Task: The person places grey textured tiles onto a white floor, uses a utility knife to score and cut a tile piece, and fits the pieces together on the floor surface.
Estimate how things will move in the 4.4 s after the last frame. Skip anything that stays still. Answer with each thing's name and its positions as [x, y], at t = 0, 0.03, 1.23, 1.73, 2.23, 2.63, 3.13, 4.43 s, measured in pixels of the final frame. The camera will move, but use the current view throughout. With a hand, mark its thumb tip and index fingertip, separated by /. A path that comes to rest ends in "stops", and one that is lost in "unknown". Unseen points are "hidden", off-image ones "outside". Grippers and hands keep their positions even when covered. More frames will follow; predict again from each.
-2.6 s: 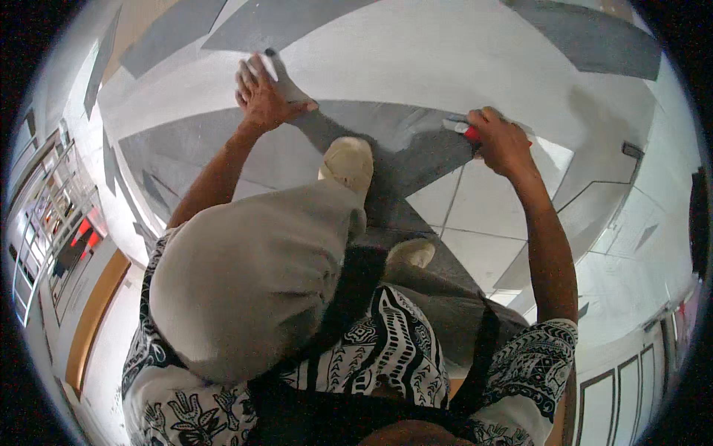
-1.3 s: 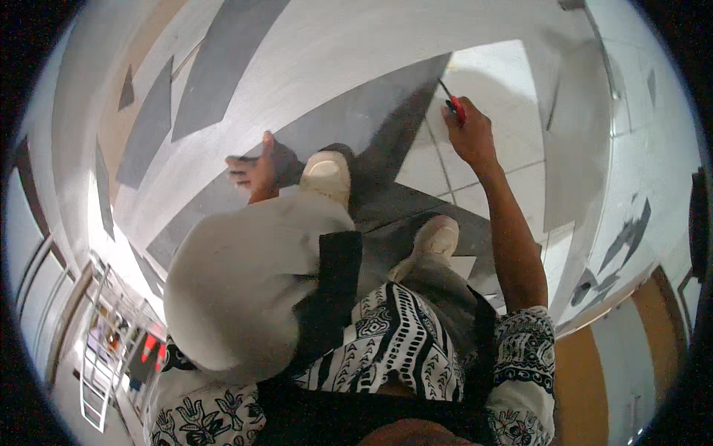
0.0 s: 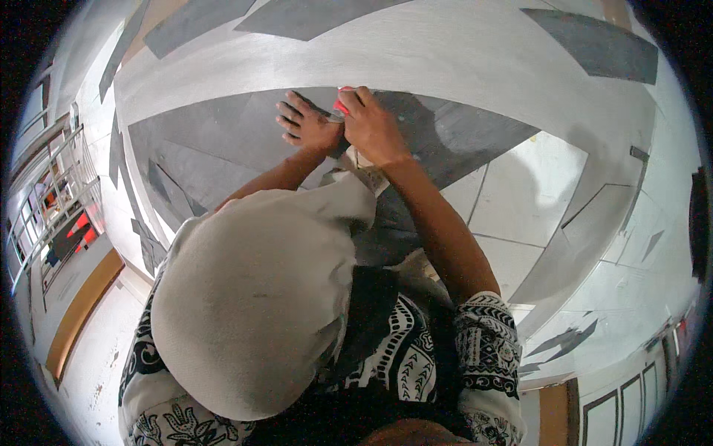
red utility knife: [342, 108] [336, 106] [455, 171] [452, 165] [447, 186] [445, 185] [458, 162] [444, 212]
left hand: [329, 109]/[276, 98] [330, 109]/[276, 98] [331, 102]/[305, 51] [353, 155]/[371, 124] [403, 122]/[454, 90] [418, 117]/[452, 95] [321, 152]/[362, 146] [443, 189]/[472, 190]
right hand: [339, 120]/[330, 101] [336, 119]/[327, 103] [436, 169]/[442, 177] [431, 171]/[442, 181] [430, 185]/[438, 184] [432, 184]/[439, 182] [439, 163]/[445, 164] [420, 207]/[423, 211]

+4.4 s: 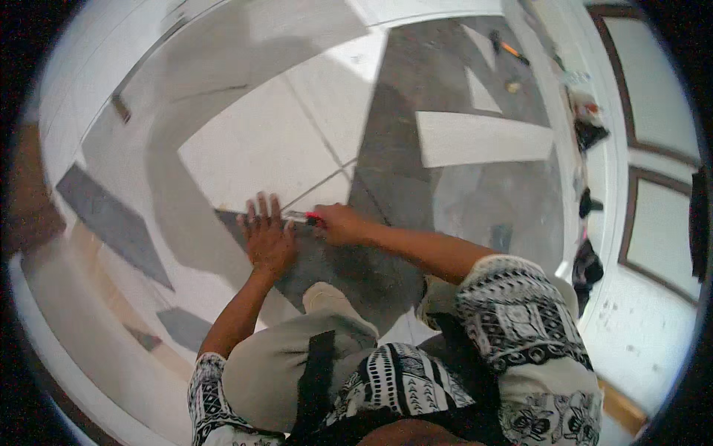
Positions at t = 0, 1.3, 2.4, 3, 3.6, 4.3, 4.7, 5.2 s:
red utility knife: [311, 219] [440, 183] [440, 183] [440, 183] [424, 184] [501, 197] [499, 206] [502, 206]
small white glue bottle: hidden outside [434, 69] [481, 165] [432, 216] [433, 222] [437, 229] [440, 232]
left hand: [294, 232]/[277, 206] [393, 78]/[348, 39] [394, 77]/[348, 38] [498, 167]/[491, 143] [466, 184]/[455, 182] [471, 187]/[461, 183] [478, 198]/[469, 192] [486, 203]/[472, 194]
right hand: [322, 236]/[325, 226] outside [438, 57]/[440, 35] [504, 147]/[498, 141] [424, 184]/[418, 164] [487, 202]/[480, 175] [485, 205]/[477, 181] [488, 206]/[478, 183]

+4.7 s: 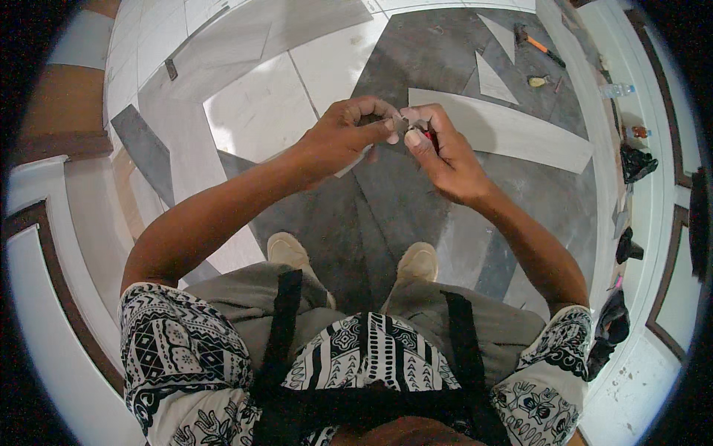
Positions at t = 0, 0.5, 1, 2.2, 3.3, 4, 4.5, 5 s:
red utility knife: [427, 135] [430, 135] [440, 156] hidden hidden hidden [441, 210] [441, 210]
small white glue bottle: [355, 161] [358, 163] [343, 140] [309, 161] [301, 170] [348, 181] [346, 190] [344, 188]
left hand: [397, 125]/[399, 128] [404, 127]/[404, 130] [381, 108]/[379, 111] [283, 179]/[260, 162] [267, 188]/[264, 175] [272, 182]/[252, 173] [286, 187]/[246, 179] [288, 191]/[242, 176]
right hand: [411, 135]/[409, 117] [415, 136]/[408, 118] [436, 161]/[438, 153] [304, 167]/[308, 155] [294, 173]/[296, 165] [340, 186]/[341, 174] [341, 196]/[338, 182] [344, 193]/[339, 182]

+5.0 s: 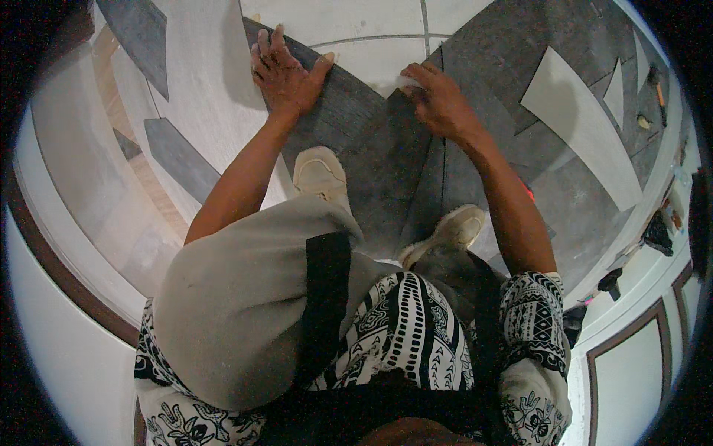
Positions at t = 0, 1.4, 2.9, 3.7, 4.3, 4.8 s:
small white glue bottle: [409, 83] [507, 36] [576, 169] [556, 198] [559, 188] [563, 212]
left hand: [333, 60]/[275, 29] [366, 71]/[290, 27] [335, 62]/[282, 23] [329, 71]/[289, 35] [345, 87]/[293, 47] [377, 103]/[342, 51]
right hand: [409, 89]/[407, 74] [488, 29]/[503, 27] [569, 163]/[568, 164] [552, 187]/[553, 190] [553, 181]/[554, 185] [474, 185]/[500, 172]

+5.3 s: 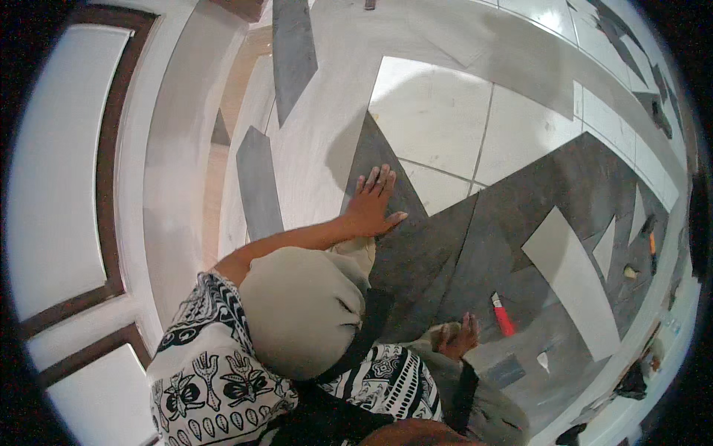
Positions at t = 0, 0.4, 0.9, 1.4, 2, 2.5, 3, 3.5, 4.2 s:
red utility knife: [502, 318] [502, 318] [502, 318] [502, 318] [502, 318] [502, 318] [502, 318] [502, 318] [514, 300]
long light grey vinyl plank: [248, 114] [248, 114] [248, 114] [248, 114] [248, 114] [248, 114] [232, 225] [247, 189] [285, 13]
left hand: [406, 220]/[394, 175] [404, 191]/[385, 152] [388, 164]/[373, 133] [396, 159]/[370, 123] [423, 214]/[400, 164] [267, 170]/[241, 192] [258, 166]/[228, 179] [254, 172]/[243, 173] [214, 99]/[204, 84]
right hand: [446, 322]/[465, 309] [448, 325]/[470, 311] [448, 327]/[469, 315] [446, 326]/[466, 314] [446, 321]/[465, 308] [483, 324]/[504, 308] [580, 285]/[594, 265] [549, 270]/[562, 242] [513, 309]/[524, 305]

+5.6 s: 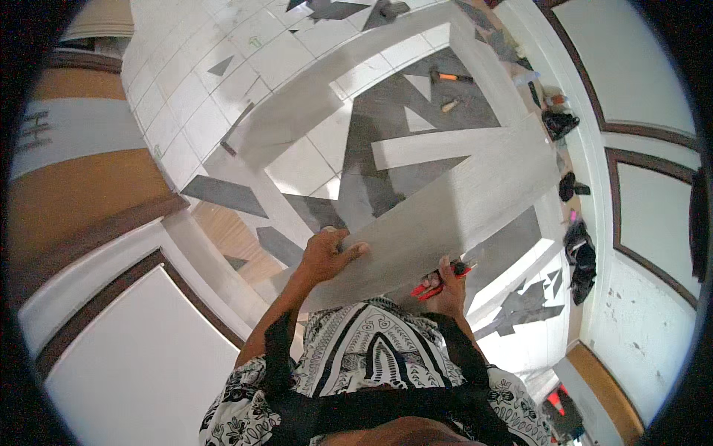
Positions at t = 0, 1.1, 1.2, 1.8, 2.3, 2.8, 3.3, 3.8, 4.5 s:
red utility knife: [440, 282] [548, 157] [552, 139] [520, 16] outside outside outside [513, 4] [504, 22]
long light grey vinyl plank: [429, 229] [558, 44] [543, 24] outside outside outside outside outside outside
left hand: [363, 246]/[350, 238] [491, 74]/[468, 67] [473, 48]/[446, 51] [390, 59]/[397, 79] [385, 44]/[395, 51] [375, 40]/[387, 48] [377, 32]/[389, 41] [367, 46]/[374, 57] [382, 26]/[362, 33]
right hand: [454, 255]/[446, 263] [553, 126]/[546, 128] [564, 110]/[554, 111] [536, 2]/[532, 4] outside outside outside outside/[501, 1] [501, 20]/[501, 22]

